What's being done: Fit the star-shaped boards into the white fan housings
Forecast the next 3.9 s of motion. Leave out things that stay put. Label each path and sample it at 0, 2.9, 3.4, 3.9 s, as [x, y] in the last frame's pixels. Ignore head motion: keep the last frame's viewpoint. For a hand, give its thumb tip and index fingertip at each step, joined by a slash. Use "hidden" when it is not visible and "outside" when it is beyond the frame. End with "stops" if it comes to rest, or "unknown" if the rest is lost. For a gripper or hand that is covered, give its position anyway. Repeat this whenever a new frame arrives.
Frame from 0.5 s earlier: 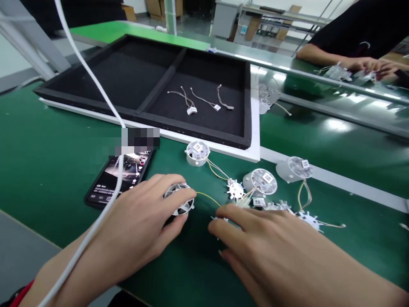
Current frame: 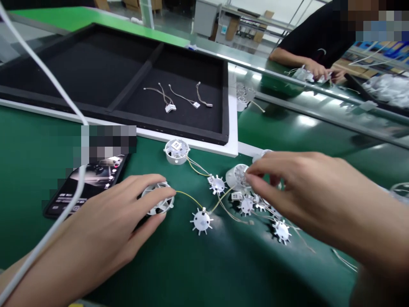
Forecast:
white fan housing with yellow wire: [158, 198] [151, 191] stops
white star-shaped board: [201, 222] [203, 232] [173, 152] [171, 142]
small white wired module: [208, 105] hidden hidden [242, 150]
white fan housing with labeled board: [238, 177] [232, 170] stops
left hand: [163, 211]/[174, 194] [213, 242]/[222, 222] [184, 149]/[183, 132] [166, 127]/[178, 125]

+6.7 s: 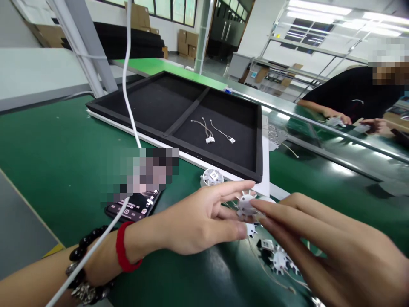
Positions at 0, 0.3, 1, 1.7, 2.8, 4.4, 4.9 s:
white star-shaped board: [247, 206] [250, 199] [248, 201] [248, 194] [243, 190] [242, 189] [235, 185]
small white wired module: [253, 207] [257, 203] [249, 204] [245, 193] [241, 188] [240, 186] [232, 184]
left hand: [258, 232]/[256, 183] [256, 224]/[265, 176] [266, 207]/[264, 188] [254, 187]/[254, 161] [264, 198]/[251, 180] unknown
right hand: [263, 225]/[245, 217] [268, 208]/[251, 207] [262, 198]/[254, 202] [241, 210]/[229, 185] [247, 202]/[247, 221] [251, 191]/[238, 195] [254, 194]/[237, 192]

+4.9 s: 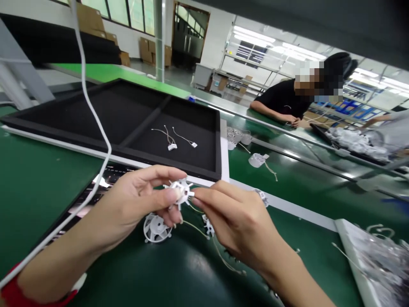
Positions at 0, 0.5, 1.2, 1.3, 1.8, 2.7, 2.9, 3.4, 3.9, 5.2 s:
white fan housing with yellow wire: [157, 227] [157, 227] [160, 227] [161, 226] [164, 229] [161, 228] [160, 229] [158, 227] [161, 211] hidden
white star-shaped board: [181, 192] [183, 197] [155, 224] [157, 224] [159, 226] [159, 226] [158, 227] [157, 225] [161, 208] hidden
small white wired module: [178, 191] [180, 195] [154, 221] [155, 222] [160, 223] [159, 225] [158, 225] [157, 223] [161, 207] hidden
white wired fan assembly: [257, 159] [257, 159] [257, 159] [257, 159] [257, 159] [257, 159] [257, 159] [257, 159] [257, 159] [238, 152]
left hand: [195, 193]/[190, 181] [190, 200]/[188, 188] [159, 233]/[166, 205] [159, 235]/[165, 208] [164, 237]/[167, 211] [160, 240]/[166, 209] [159, 239]/[166, 208] [159, 240]/[165, 210] [148, 221]/[167, 215] unknown
right hand: [201, 196]/[189, 197] [190, 201]/[186, 223] [167, 218]/[173, 232] [169, 218]/[176, 229] [172, 216]/[175, 225] [190, 216]/[180, 228] [193, 220]/[184, 234] [184, 226]/[180, 229] [224, 199]/[221, 201] [232, 156]/[235, 150]

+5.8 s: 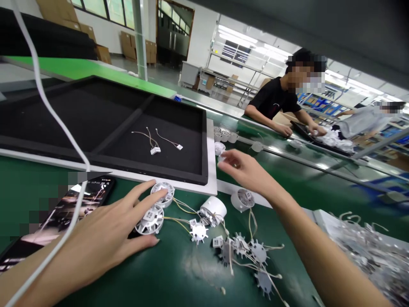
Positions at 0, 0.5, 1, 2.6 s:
white fan housing with labeled board: [213, 211] [220, 205] [170, 240] [155, 233]
left hand: [152, 221]/[166, 189] [166, 222]/[169, 188] [177, 252]/[186, 199] [162, 251]/[171, 216]
right hand: [218, 166]/[218, 159] [218, 211]/[213, 192] [171, 247]/[161, 209] [194, 233]/[196, 265]

